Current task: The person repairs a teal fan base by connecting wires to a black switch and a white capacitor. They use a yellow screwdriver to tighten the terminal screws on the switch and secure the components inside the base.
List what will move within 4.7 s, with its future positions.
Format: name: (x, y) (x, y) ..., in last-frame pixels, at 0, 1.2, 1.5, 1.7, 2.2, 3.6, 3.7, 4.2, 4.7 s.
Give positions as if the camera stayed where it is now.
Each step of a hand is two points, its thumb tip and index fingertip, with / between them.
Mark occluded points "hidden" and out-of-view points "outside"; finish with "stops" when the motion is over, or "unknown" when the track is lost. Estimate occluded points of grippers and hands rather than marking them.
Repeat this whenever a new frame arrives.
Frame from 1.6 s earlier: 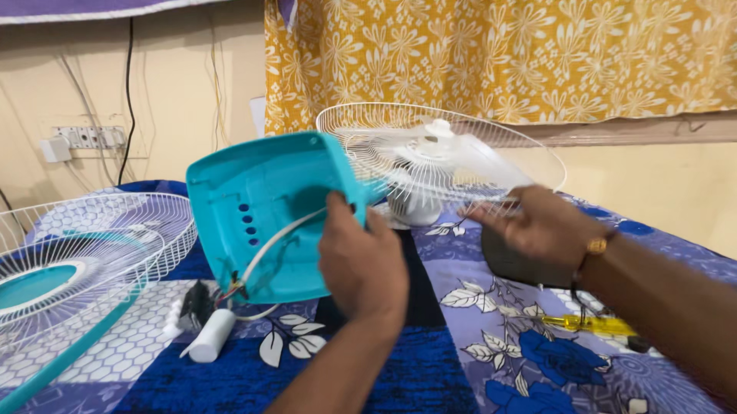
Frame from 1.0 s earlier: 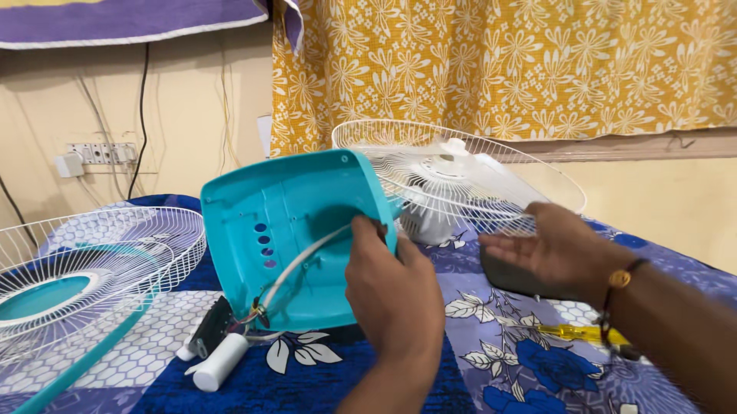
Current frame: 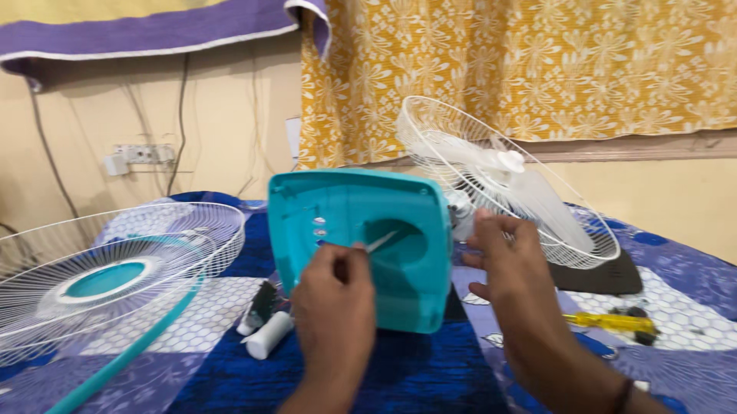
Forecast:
table fan with teal base: (362, 247) (412, 249) (426, 252) (427, 252) (420, 254) stops
black push-button switch: (260, 307) (260, 307) (260, 307) (260, 307) (306, 310) (422, 212) (437, 205) (480, 198) (460, 212)
white cylindrical capacitor: (269, 335) (269, 335) (269, 335) (269, 335) (269, 335) (390, 289) (395, 282) (431, 274) (420, 287)
white knotted power cord: (332, 304) (332, 304) (332, 304) (332, 304) (332, 304) (332, 304) (350, 293) (374, 322) (316, 320)
left hand: (359, 245)/(355, 265) (326, 247)/(320, 239) (339, 257)/(336, 260) (305, 261)/(315, 257) (294, 327)/(317, 287) (317, 304)/(308, 273) (323, 298)/(313, 274) (355, 361)/(333, 319) (283, 322)/(273, 316)
right hand: (483, 218)/(483, 231) (486, 254)/(497, 212) (493, 255)/(504, 226) (494, 266)/(528, 240) (421, 292)/(425, 284) (449, 225)/(431, 236) (461, 217)/(440, 227) (495, 211)/(472, 220) (479, 225)/(458, 232)

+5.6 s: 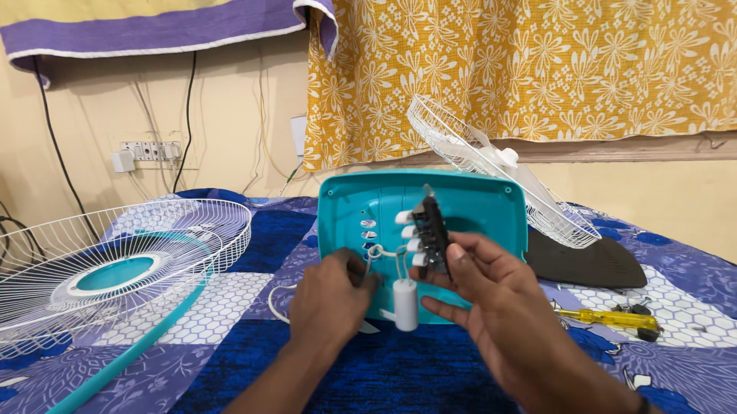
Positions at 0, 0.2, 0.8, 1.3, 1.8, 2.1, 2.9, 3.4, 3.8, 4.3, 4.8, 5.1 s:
table fan with teal base: (421, 246) (421, 246) (421, 246) (421, 246) (421, 246) (421, 246) (421, 246) (415, 248) (402, 208) (418, 232) (435, 226) (450, 228)
black push-button switch: (432, 235) (414, 244) (476, 204) (417, 221) (410, 225) (415, 198) (407, 244) (447, 190) (470, 145) (487, 171) (453, 169) (412, 235)
white cylindrical capacitor: (405, 305) (404, 314) (461, 293) (437, 286) (426, 286) (462, 264) (445, 288) (442, 275) (446, 245) (457, 265) (474, 258) (425, 306)
white knotted power cord: (368, 267) (370, 253) (367, 244) (360, 253) (378, 274) (456, 288) (461, 323) stops
left hand: (381, 277)/(362, 273) (371, 269)/(358, 270) (366, 255)/(366, 251) (361, 268)/(360, 244) (383, 283)/(381, 271) (464, 313)/(455, 308) (389, 285)/(377, 307) (352, 250)/(358, 257) (343, 201)/(345, 201) (337, 187)/(355, 199) (350, 221)/(373, 221) (354, 222)/(370, 226)
right hand: (455, 251)/(433, 246) (441, 255)/(426, 253) (502, 201)/(474, 211) (439, 241)/(442, 219) (429, 245)/(428, 227) (436, 212)/(439, 195) (438, 248)/(429, 228) (472, 202)/(469, 189) (487, 165)/(470, 164) (506, 191)/(486, 189) (483, 191)/(486, 181) (442, 254)/(440, 245)

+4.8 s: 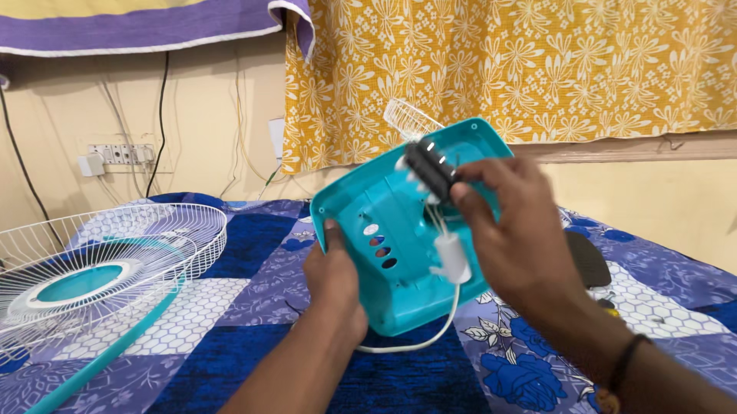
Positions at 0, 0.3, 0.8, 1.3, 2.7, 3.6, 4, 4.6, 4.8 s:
table fan with teal base: (415, 228) (429, 229) (391, 244) stops
black push-button switch: (431, 170) (391, 237) (404, 242) (376, 231) (304, 216) (333, 250) stops
white cylindrical capacitor: (453, 259) (404, 309) (412, 319) (422, 320) (372, 286) (381, 308) (378, 308) (366, 305) (365, 302)
white knotted power cord: (447, 322) (447, 322) (447, 322) (472, 339) (493, 236) (540, 269) stops
left hand: (328, 223)/(353, 223) (333, 225)/(349, 228) (376, 230)/(344, 222) (394, 218)/(388, 236) (319, 211)/(307, 216) (348, 255)/(339, 249) (351, 253)/(332, 251) (339, 258)/(330, 244) (337, 254)/(330, 243)
right hand: (460, 191)/(463, 182) (421, 256)/(419, 247) (423, 260)/(419, 255) (463, 264)/(485, 270) (505, 236)/(495, 244) (555, 248)/(558, 235) (379, 258)/(374, 239) (358, 248)/(357, 240) (360, 247)/(360, 238)

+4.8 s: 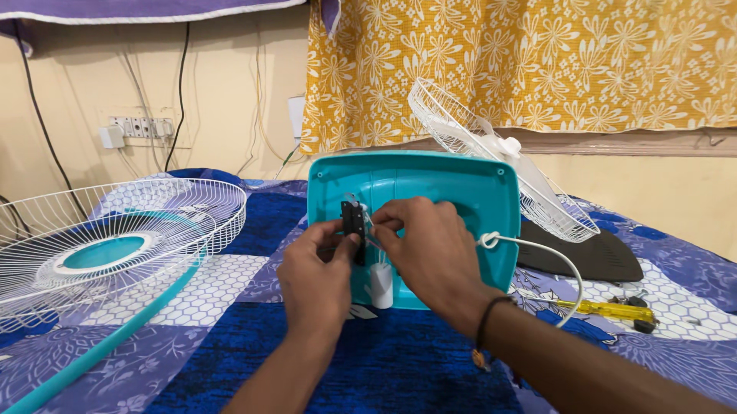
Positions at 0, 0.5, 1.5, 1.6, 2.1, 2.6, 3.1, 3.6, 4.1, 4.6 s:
black push-button switch: (352, 228) (355, 232) (358, 331) stops
white knotted power cord: (564, 258) (564, 258) (558, 261) (558, 261) (555, 245) stops
left hand: (354, 237)/(348, 226) (359, 235)/(349, 225) (333, 248)/(330, 249) (331, 251)/(324, 250) (386, 291)/(365, 280) (408, 292)/(368, 279) (423, 243)/(405, 234) (631, 245)/(615, 227) (582, 266)/(582, 253) (582, 270)/(574, 254)
right hand: (378, 231)/(379, 222) (396, 228)/(395, 216) (438, 261)/(433, 252) (447, 268)/(442, 256) (436, 294)/(429, 285) (440, 296)/(435, 286) (537, 272)/(524, 267) (679, 275)/(679, 264) (642, 280)/(633, 273) (626, 280)/(618, 278)

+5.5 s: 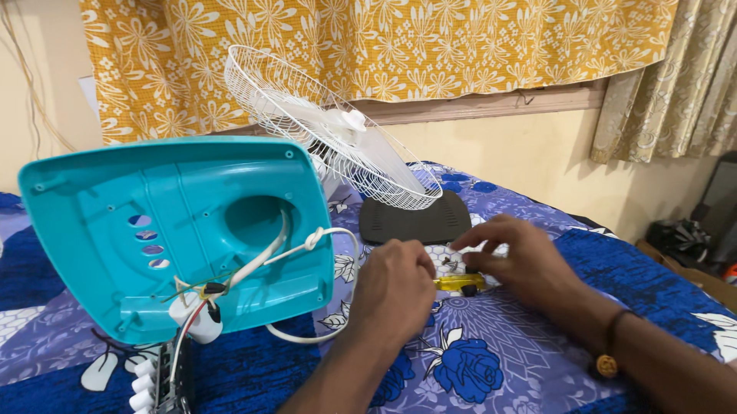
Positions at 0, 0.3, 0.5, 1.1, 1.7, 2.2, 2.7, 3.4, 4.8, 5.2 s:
black push-button switch: (168, 380) (168, 380) (168, 380) (168, 380) (168, 380) (168, 380) (168, 380) (184, 369) (127, 254) (132, 257)
white knotted power cord: (354, 239) (354, 239) (354, 239) (354, 239) (354, 239) (354, 239) (354, 239) (354, 239) (305, 264) (301, 267)
yellow screwdriver: (457, 282) (452, 288) (452, 289) (456, 276) (446, 274) (441, 292) stops
left hand: (420, 267)/(427, 273) (409, 264)/(408, 247) (410, 264)/(410, 247) (419, 275)/(419, 263) (402, 270)/(406, 254) (412, 250)/(415, 245) (378, 281)/(384, 261) (187, 399)/(107, 397) (106, 290)/(125, 294) (101, 289)/(115, 287)
right hand: (468, 261)/(459, 246) (459, 275)/(455, 265) (463, 277)/(461, 268) (475, 251)/(477, 250) (466, 245)/(471, 245) (450, 262)/(454, 260) (457, 251)/(465, 258) (273, 270)/(279, 266) (158, 286)/(179, 284) (143, 291)/(162, 286)

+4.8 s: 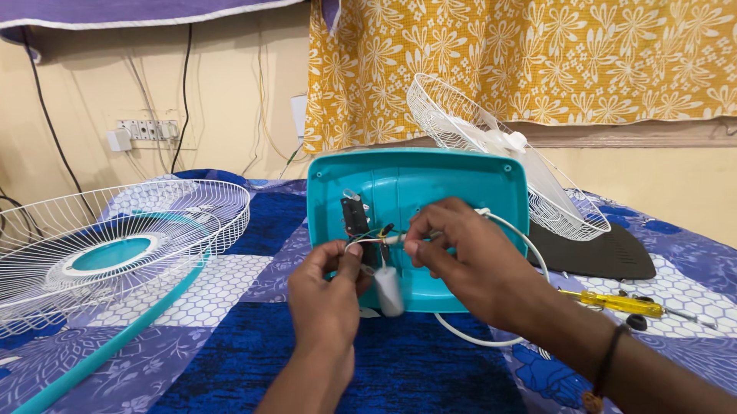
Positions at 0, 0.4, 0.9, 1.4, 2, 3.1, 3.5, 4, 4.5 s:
table fan with teal base: (415, 227) (415, 227) (415, 227) (415, 227) (415, 227) (426, 229) (441, 232) stops
black push-button switch: (357, 228) (358, 230) (354, 232) (359, 231) (361, 234) (373, 232) (388, 237) stops
white cylindrical capacitor: (388, 291) (388, 291) (388, 291) (388, 291) (388, 291) (388, 291) (388, 291) (392, 312) hidden
white knotted power cord: (533, 247) (534, 248) (532, 251) (537, 250) (542, 255) (475, 230) (484, 231) (557, 231) (557, 231)
left hand: (356, 248)/(362, 254) (348, 247)/(351, 248) (344, 246)/(342, 252) (352, 251)/(346, 250) (349, 218)/(321, 194) (371, 223)/(376, 215) (384, 226)/(383, 219) (383, 228)/(384, 223) (386, 230)/(385, 224)
right hand: (407, 249)/(413, 251) (401, 250)/(404, 250) (366, 247)/(368, 248) (365, 230)/(369, 239) (373, 231)/(375, 241) (483, 225)/(491, 225) (482, 224)/(493, 222) (385, 319)/(379, 301) (428, 281)/(435, 279)

